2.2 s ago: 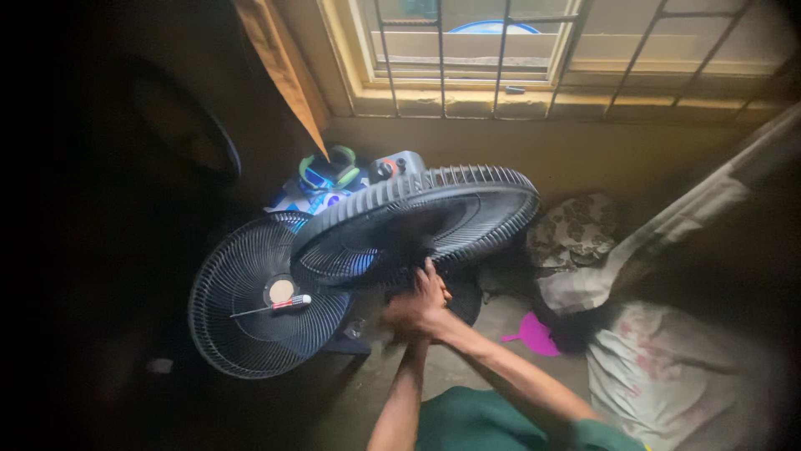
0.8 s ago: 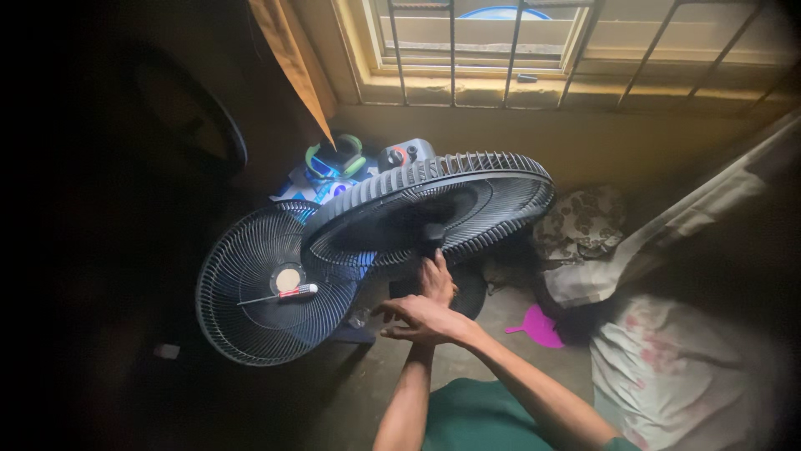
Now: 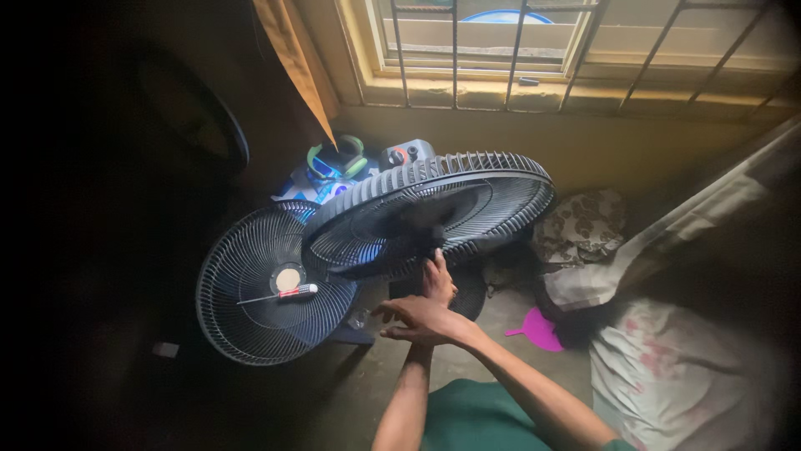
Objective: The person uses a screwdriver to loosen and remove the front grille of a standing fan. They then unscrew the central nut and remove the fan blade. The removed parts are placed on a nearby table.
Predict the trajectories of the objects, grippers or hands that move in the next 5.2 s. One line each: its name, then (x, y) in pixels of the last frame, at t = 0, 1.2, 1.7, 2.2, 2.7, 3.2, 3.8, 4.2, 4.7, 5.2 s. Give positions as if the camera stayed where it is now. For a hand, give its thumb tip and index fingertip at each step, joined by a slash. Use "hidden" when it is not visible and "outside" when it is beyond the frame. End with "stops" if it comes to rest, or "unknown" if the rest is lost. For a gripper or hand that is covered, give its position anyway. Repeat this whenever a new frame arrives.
left hand: (449, 264)/(433, 258) (450, 276)/(434, 247) (448, 280)/(442, 258) (446, 266)/(434, 249) (438, 269)/(429, 245) (435, 259)/(438, 274) (441, 261)/(447, 285) (440, 257)/(446, 281) (422, 249)/(434, 273) (420, 247)/(434, 269)
right hand: (383, 336)/(373, 310) (380, 329)/(372, 311) (404, 281)/(399, 261) (412, 274)/(406, 246) (452, 294)/(448, 293) (451, 302)/(449, 297) (450, 303)/(447, 294) (449, 304)/(445, 299) (444, 296)/(439, 293) (444, 295)/(439, 292)

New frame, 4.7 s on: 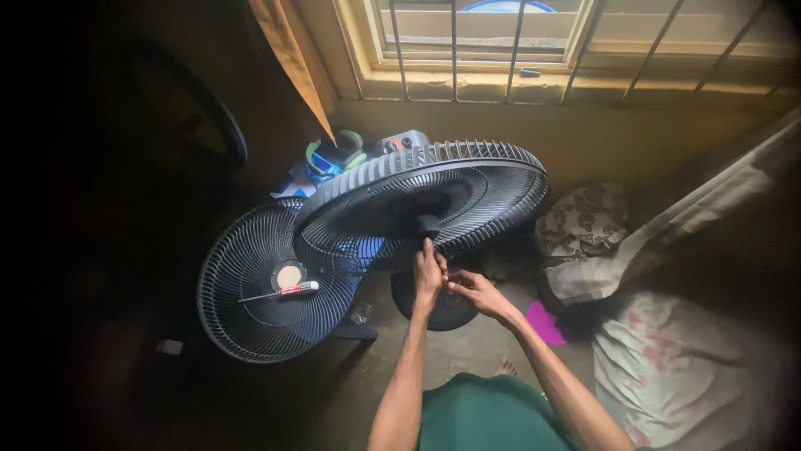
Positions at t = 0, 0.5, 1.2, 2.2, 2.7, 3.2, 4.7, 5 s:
black blade nut: (428, 225) (428, 225) (428, 225) (440, 239) stops
dark fan blade: (418, 212) (418, 212) (418, 212) (428, 233) (431, 228) stops
left hand: (426, 240)/(439, 264) (424, 238)/(438, 259) (424, 239)/(438, 265) (429, 245)/(410, 232) (434, 251)/(433, 238) (433, 245)/(430, 237) (438, 261)/(439, 231) (430, 244)/(428, 230)
right hand: (449, 286)/(444, 283) (449, 285)/(444, 282) (454, 261)/(451, 256) (447, 255)/(450, 251) (436, 250)/(444, 266) (438, 255)/(453, 256) (442, 253)/(453, 268) (438, 254)/(444, 266)

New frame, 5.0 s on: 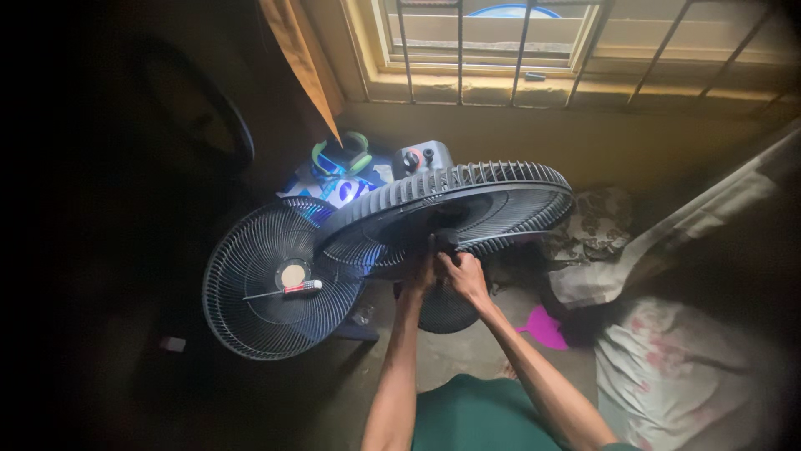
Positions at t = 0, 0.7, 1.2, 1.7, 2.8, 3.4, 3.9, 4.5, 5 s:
left hand: (433, 245)/(431, 230) (412, 239)/(437, 261) (415, 239)/(437, 260) (418, 251)/(435, 252) (431, 254)/(447, 260) (430, 254)/(446, 257) (431, 252)/(449, 261) (432, 250)/(446, 259) (432, 250)/(443, 259)

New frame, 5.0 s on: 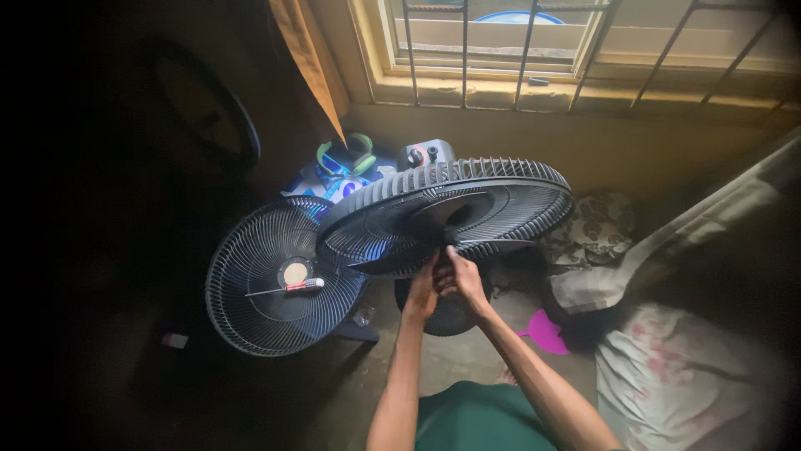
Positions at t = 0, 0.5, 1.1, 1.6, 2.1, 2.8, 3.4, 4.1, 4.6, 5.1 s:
black blade nut: (447, 241) (447, 243) (444, 245) (443, 247) (444, 245) (444, 246) (445, 246) (444, 246) (446, 248) (433, 270)
left hand: (434, 254)/(444, 262) (430, 252)/(444, 259) (433, 253)/(448, 259) (432, 252)/(441, 260) (433, 253)/(445, 256) (434, 254)/(444, 256) (432, 255)/(443, 257) (432, 254)/(444, 261) (436, 256)/(445, 265) (434, 288)/(428, 276)
right hand: (453, 251)/(441, 269) (446, 249)/(445, 262) (452, 251)/(444, 263) (456, 252)/(438, 265) (450, 254)/(442, 266) (455, 251)/(438, 268) (456, 255)/(438, 264) (448, 253)/(442, 265) (456, 252)/(436, 269) (441, 275)/(437, 284)

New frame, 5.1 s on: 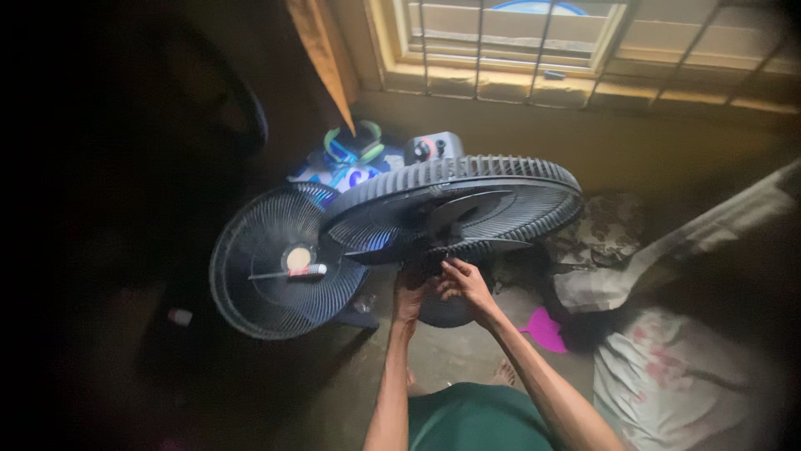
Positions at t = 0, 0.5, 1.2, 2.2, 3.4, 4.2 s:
black blade nut: (437, 261) (393, 299) (338, 313) (331, 286) (332, 293) (310, 260)
left hand: (437, 278)/(432, 266) (372, 320)/(373, 312) (284, 328)/(286, 319) (278, 268)/(286, 267) (291, 266)/(296, 267) (356, 304)/(367, 295)
right hand: (445, 266)/(440, 274) (377, 306)/(369, 302) (295, 316)/(296, 313) (284, 261)/(293, 262) (291, 267)/(302, 266) (413, 313)/(418, 306)

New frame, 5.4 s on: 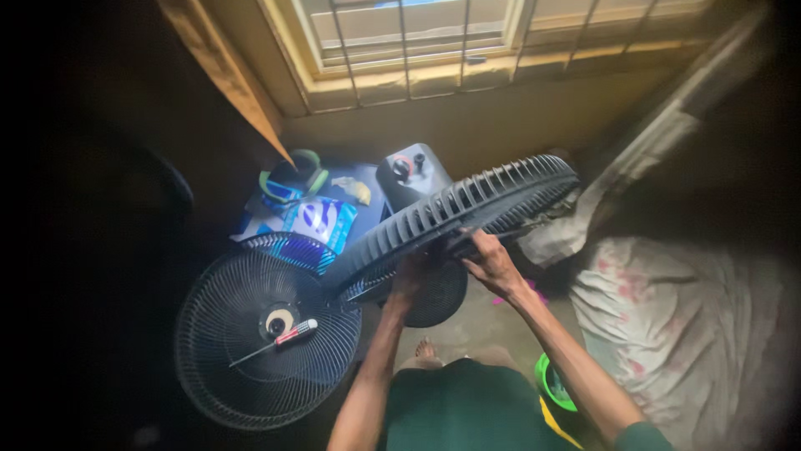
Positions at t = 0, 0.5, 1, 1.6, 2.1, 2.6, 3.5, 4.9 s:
left hand: (434, 270)/(428, 247) (434, 260)/(427, 246) (450, 268)/(440, 256) (445, 266)/(435, 244) (438, 266)/(435, 254) (444, 269)/(439, 260) (445, 273)/(439, 256) (443, 269)/(438, 246)
right hand: (465, 266)/(462, 231) (471, 257)/(467, 228) (487, 257)/(481, 232) (478, 253)/(465, 235) (467, 259)/(458, 237) (470, 259)/(460, 235) (472, 253)/(462, 223) (477, 258)/(470, 224)

